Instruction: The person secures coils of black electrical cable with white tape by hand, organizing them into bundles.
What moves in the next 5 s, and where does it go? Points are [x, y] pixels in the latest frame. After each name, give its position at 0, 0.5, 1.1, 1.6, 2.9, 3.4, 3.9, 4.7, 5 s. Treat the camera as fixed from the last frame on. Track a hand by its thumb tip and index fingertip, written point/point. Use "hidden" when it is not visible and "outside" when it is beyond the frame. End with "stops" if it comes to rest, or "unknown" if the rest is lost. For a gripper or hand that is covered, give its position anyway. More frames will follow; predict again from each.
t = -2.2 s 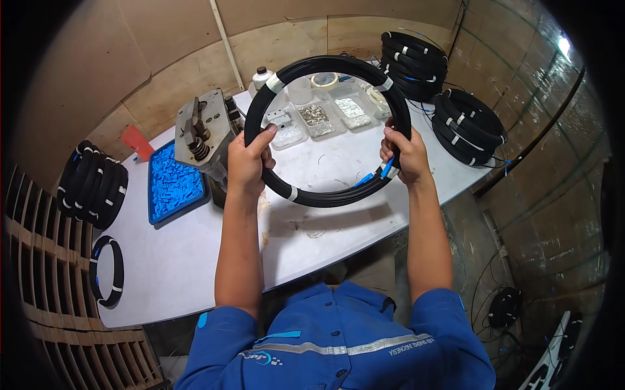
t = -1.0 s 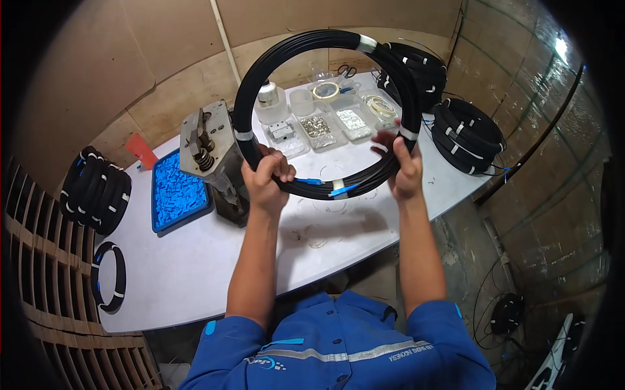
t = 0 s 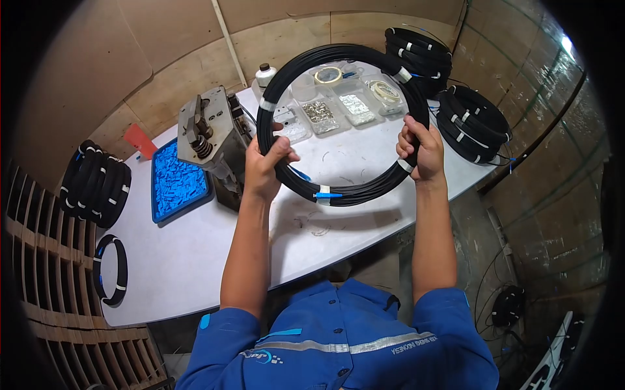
black cable coil with white tape and blue connectors: [343, 125] [346, 111] [346, 106] [347, 106] [338, 122] [338, 126] [332, 134] [341, 94] [328, 92]
left hand: [288, 140]/[281, 128] [320, 173]/[291, 134] [303, 150]/[294, 141] [301, 148]/[293, 140] [282, 137]/[280, 143] [282, 130]/[276, 135] [277, 134]/[270, 141] [279, 149]/[275, 119] [275, 132]/[271, 136]
right hand: [408, 118]/[410, 129] [416, 115]/[412, 121] [418, 120]/[415, 124] [419, 121]/[416, 123] [402, 133]/[401, 123] [404, 128]/[400, 117] [390, 131]/[390, 124] [405, 134]/[407, 129] [395, 130]/[399, 119]

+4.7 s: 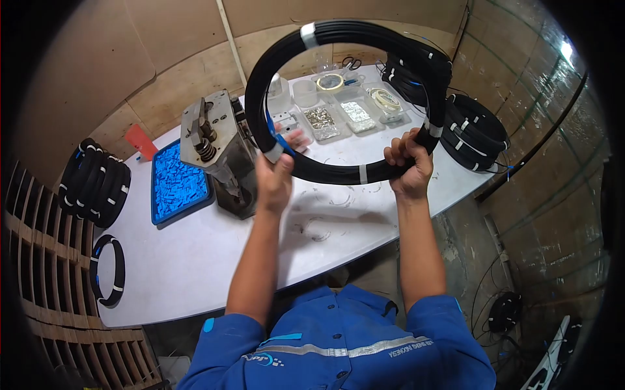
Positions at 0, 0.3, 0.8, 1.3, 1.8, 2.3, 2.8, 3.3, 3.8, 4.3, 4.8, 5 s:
black cable coil with white tape and blue connectors: [346, 102] [333, 99] [337, 131] [338, 131] [332, 103] [338, 141] [330, 134] [346, 131] [342, 144] [338, 158] [335, 167] [335, 167]
left hand: [284, 154]/[280, 125] [279, 137]/[275, 141] [282, 140]/[276, 141] [280, 127]/[275, 121] [337, 111]/[322, 109] [275, 155]/[280, 147] [273, 152]/[275, 143] [282, 139]/[291, 143] [287, 121]/[285, 129] [291, 124]/[288, 129] [299, 125]/[290, 131] [300, 127]/[294, 127]
right hand: [406, 143]/[409, 138] [397, 139]/[401, 127] [397, 131]/[400, 124] [396, 147]/[401, 146] [332, 172]/[344, 152] [401, 130]/[396, 124] [387, 148]/[389, 148] [401, 160]/[408, 156] [400, 162]/[405, 159] [397, 163]/[399, 156] [390, 166]/[395, 162] [390, 167]/[396, 163]

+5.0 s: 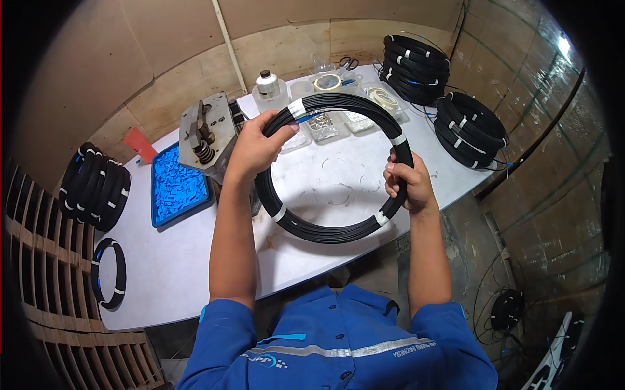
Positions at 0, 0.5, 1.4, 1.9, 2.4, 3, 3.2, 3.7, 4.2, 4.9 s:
black cable coil with white tape and blue connectors: [333, 168] [335, 171] [348, 187] [332, 153] [333, 156] [339, 158] [344, 168] [331, 136] [330, 145] [331, 147]
left hand: [298, 128]/[291, 128] [304, 142]/[293, 130] [324, 162]/[322, 150] [283, 146]/[277, 143] [285, 144]/[281, 149] [294, 140]/[290, 144] [307, 147]/[298, 142] [281, 136]/[273, 137] [282, 141]/[277, 146] [280, 144]/[275, 147]
right hand: [388, 166]/[394, 162] [390, 164]/[390, 158] [370, 150]/[364, 138] [398, 140]/[382, 138] [400, 136]/[385, 138] [398, 151]/[390, 133] [395, 145]/[382, 126] [400, 134]/[385, 134] [403, 139]/[384, 138] [383, 168]/[387, 152]

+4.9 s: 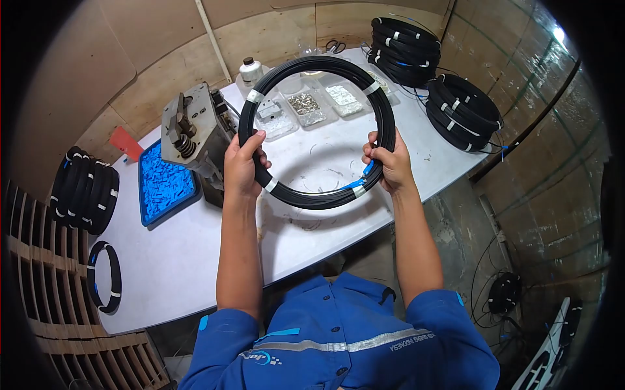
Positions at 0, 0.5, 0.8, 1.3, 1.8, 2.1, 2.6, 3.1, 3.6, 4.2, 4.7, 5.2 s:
black cable coil with white tape and blue connectors: [316, 133] [319, 133] [321, 131] [327, 142] [314, 118] [318, 123] [320, 127] [329, 105] [328, 118] [321, 117] [320, 126] [323, 132]
left hand: [262, 132]/[258, 136] [265, 131]/[261, 136] [265, 132]/[262, 137] [282, 125]/[272, 126] [258, 126]/[254, 133] [261, 130]/[258, 137] [254, 126]/[246, 106] [220, 122]/[249, 106] [242, 112]/[263, 122] [230, 114]/[255, 122] unknown
right hand: [373, 152]/[377, 135] [382, 129]/[382, 134] [383, 127]/[384, 132] [381, 109]/[373, 92] [404, 117]/[382, 116] [402, 118]/[387, 127] [408, 118]/[391, 109] [408, 126]/[402, 123] [428, 123]/[398, 123] [421, 125]/[394, 123] [415, 119]/[390, 128] [383, 129]/[387, 132]

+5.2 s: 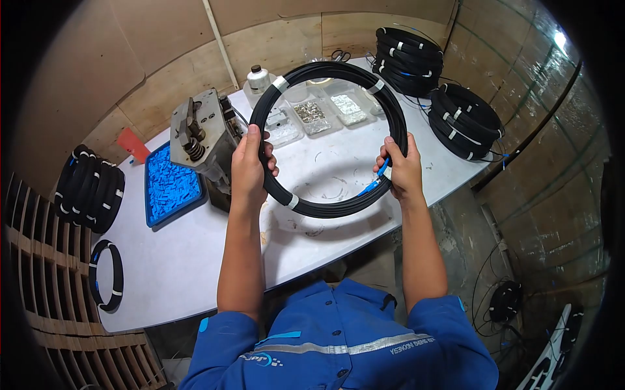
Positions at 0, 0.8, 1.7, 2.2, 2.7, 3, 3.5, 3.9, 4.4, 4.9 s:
black cable coil with white tape and blue connectors: [328, 139] [329, 145] [322, 137] [316, 138] [320, 139] [324, 143] [325, 145] [331, 150] [336, 163] [324, 155]
left hand: [251, 126]/[268, 138] [253, 128]/[269, 142] [271, 134]/[264, 134] [257, 148]/[256, 155] [264, 146]/[261, 157] [266, 145]/[262, 157] [271, 149]/[270, 153] [283, 144]/[277, 132] [283, 141]/[280, 120] [281, 148]/[273, 130]
right hand: [386, 138]/[390, 141] [390, 135]/[390, 142] [407, 132]/[395, 103] [401, 132]/[386, 145] [402, 128]/[386, 134] [402, 126]/[391, 134] [389, 133]/[386, 137] [397, 129]/[387, 106] [378, 122]/[371, 107] [383, 141]/[375, 124]

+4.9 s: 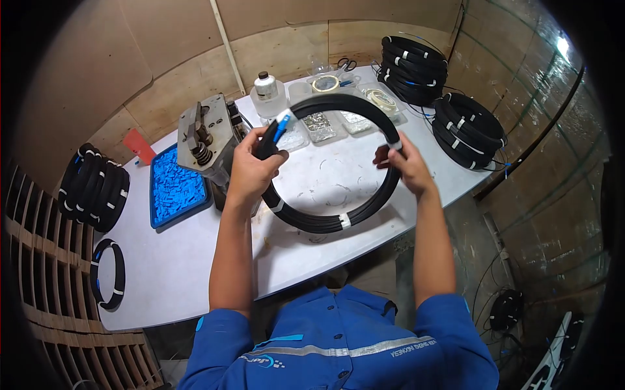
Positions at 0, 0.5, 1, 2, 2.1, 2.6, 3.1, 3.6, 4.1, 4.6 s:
black cable coil with white tape and blue connectors: [329, 163] [332, 157] [330, 157] [336, 153] [336, 154] [336, 155] [337, 156] [334, 158] [338, 168] [321, 151]
left hand: [287, 155]/[280, 137] [279, 149]/[277, 142] [278, 153]/[278, 142] [289, 145]/[282, 135] [289, 147]/[282, 139] [279, 156]/[278, 146] [284, 154]/[282, 146] [284, 141]/[280, 146] [289, 162]/[281, 160] [268, 159]/[261, 162]
right hand: [387, 150]/[380, 134] [396, 151]/[386, 151] [392, 148]/[383, 148] [393, 140]/[390, 133] [392, 142]/[390, 134] [394, 140]/[390, 133] [393, 141]/[389, 134] [389, 130]/[384, 125] [380, 132]/[373, 127] [382, 148]/[375, 143]

